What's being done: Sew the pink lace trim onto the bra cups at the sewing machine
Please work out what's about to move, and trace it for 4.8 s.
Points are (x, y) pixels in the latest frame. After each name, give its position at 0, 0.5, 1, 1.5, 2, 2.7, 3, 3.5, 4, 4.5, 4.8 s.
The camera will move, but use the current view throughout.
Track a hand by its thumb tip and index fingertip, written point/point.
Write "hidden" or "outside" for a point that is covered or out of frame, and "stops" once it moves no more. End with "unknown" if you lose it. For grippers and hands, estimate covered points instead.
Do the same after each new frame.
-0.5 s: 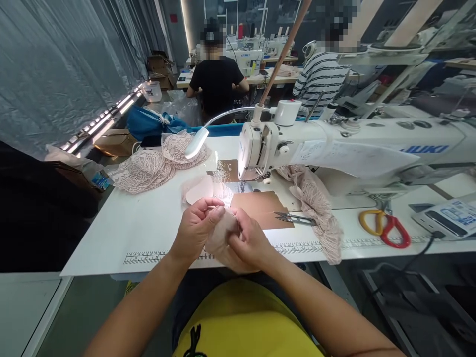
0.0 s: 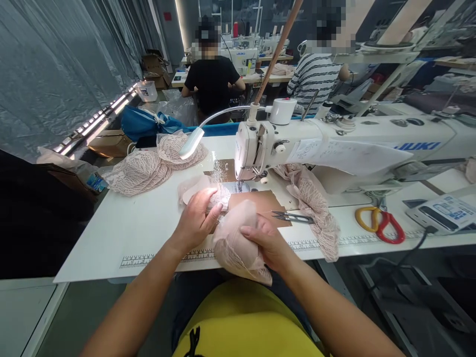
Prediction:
pink bra cup with lace and mesh: (201, 193) (153, 206) (154, 213) stops
pink bra cup with lace and mesh: (239, 241) (263, 219) (214, 244) (226, 256) (225, 243) (242, 240) (227, 251) (230, 248) (235, 242) (211, 186) (219, 194)
left hand: (221, 205)/(220, 193) (199, 245)/(191, 208) (199, 242)/(213, 234) (214, 254)/(218, 220) (207, 232)/(213, 217) (208, 250)/(205, 217) (228, 249)/(228, 244) (228, 232)/(225, 239) (232, 221)/(228, 231) (219, 190)/(216, 200) (245, 208)/(241, 214)
right hand: (244, 227)/(236, 219) (250, 247)/(257, 252) (244, 236)/(247, 237) (232, 253)/(236, 245) (243, 227)/(251, 240) (233, 234)/(236, 231) (229, 233)/(235, 242) (233, 224)/(240, 233) (233, 217)/(242, 223) (261, 199)/(258, 203) (253, 200)/(246, 206)

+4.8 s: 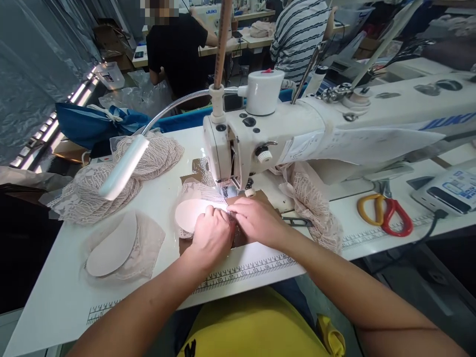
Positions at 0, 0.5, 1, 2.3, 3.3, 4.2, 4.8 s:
pink bra cup with lace and mesh: (198, 209) (198, 202) (197, 195) (209, 245) (226, 248) (205, 224) (200, 223)
left hand: (232, 221)/(229, 226) (226, 212)/(230, 207) (222, 205)/(228, 199) (207, 222)/(200, 219) (227, 228)/(227, 206) (214, 219)/(224, 209) (210, 216)/(209, 223)
right hand: (240, 212)/(232, 219) (236, 211)/(228, 210) (241, 210)/(228, 206) (234, 226)/(225, 228) (240, 213)/(229, 208) (241, 206)/(232, 208) (235, 220)/(224, 220)

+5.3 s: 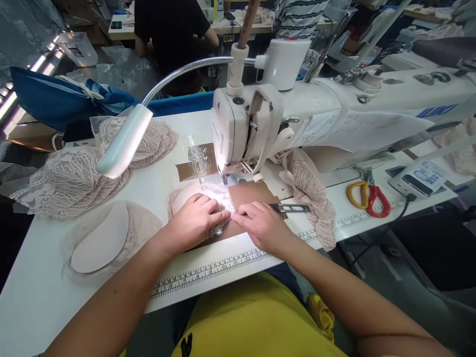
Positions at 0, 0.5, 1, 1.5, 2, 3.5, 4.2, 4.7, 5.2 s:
pink bra cup with lace and mesh: (199, 206) (199, 203) (199, 205) (198, 202) (199, 197) (193, 179) (191, 179) (216, 216) (213, 214)
left hand: (218, 218)/(230, 215) (219, 217)/(229, 213) (222, 217)/(231, 212) (214, 215)/(229, 204) (215, 208)/(229, 197) (211, 187)/(224, 183) (210, 189)/(220, 182) (222, 205)/(223, 196) (218, 203)/(221, 195)
right hand: (249, 221)/(234, 219) (249, 221)/(235, 220) (247, 215)/(234, 215) (249, 217)/(234, 215) (246, 212)/(237, 212) (239, 195)/(226, 192) (239, 193)/(227, 191) (242, 193)/(231, 195) (239, 197)/(230, 199)

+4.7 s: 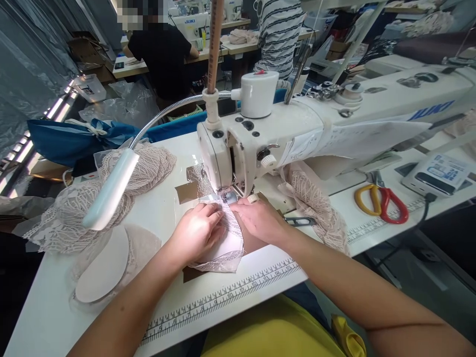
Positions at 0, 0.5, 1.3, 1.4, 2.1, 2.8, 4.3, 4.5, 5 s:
pink bra cup with lace and mesh: (216, 238) (214, 236) (209, 229) (208, 229) (203, 218) (196, 212) (193, 212) (191, 212) (190, 210)

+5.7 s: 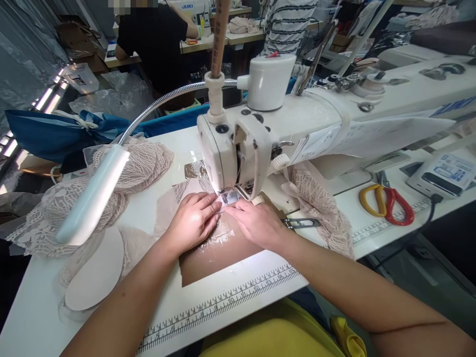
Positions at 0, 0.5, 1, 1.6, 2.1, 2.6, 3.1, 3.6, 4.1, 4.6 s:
pink bra cup with lace and mesh: (101, 269) (101, 269) (101, 269) (178, 321) (221, 257) (227, 256) (222, 249) (215, 241) (213, 244) (211, 237)
pink bra cup with lace and mesh: (184, 206) (176, 202) (168, 207) (164, 204) stops
left hand: (218, 215)/(223, 205) (205, 203)/(210, 194) (182, 212)/(174, 194) (162, 317)/(167, 286) (205, 215)/(211, 210) (225, 232)/(224, 218) (224, 226)/(224, 206) (213, 219)/(222, 207) (225, 228)/(229, 219) (216, 219)/(223, 211)
right hand: (238, 215)/(227, 211) (239, 215)/(226, 211) (239, 216)/(227, 212) (238, 218)/(227, 216) (233, 235)/(237, 240) (235, 224)/(230, 220) (235, 217)/(232, 214) (239, 214)/(231, 212) (241, 217)/(232, 223) (241, 212)/(229, 214)

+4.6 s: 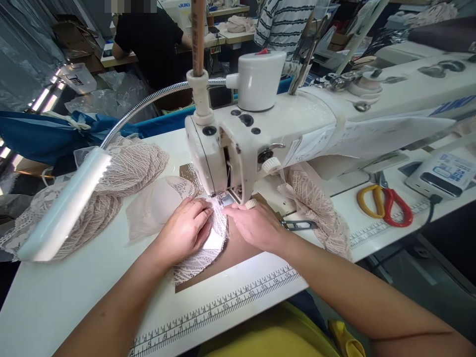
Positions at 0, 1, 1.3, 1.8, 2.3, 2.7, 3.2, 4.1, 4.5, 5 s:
pink bra cup with lace and mesh: (206, 240) (203, 237) (202, 236) (200, 227) (198, 219) (195, 211) stops
left hand: (210, 222)/(217, 214) (216, 226)/(225, 212) (215, 224)/(224, 212) (215, 221)/(224, 211) (215, 226)/(218, 208) (214, 232)/(209, 232) (207, 227)/(199, 238) (216, 233)/(223, 213) (212, 236)/(223, 226) (215, 239)/(227, 231)
right hand: (236, 215)/(224, 217) (234, 216)/(224, 213) (233, 215)/(228, 215) (235, 216)/(225, 216) (236, 215)/(226, 213) (238, 216)/(226, 216) (235, 218)/(224, 219) (237, 216)/(223, 210) (237, 229)/(224, 232) (236, 232)/(228, 234)

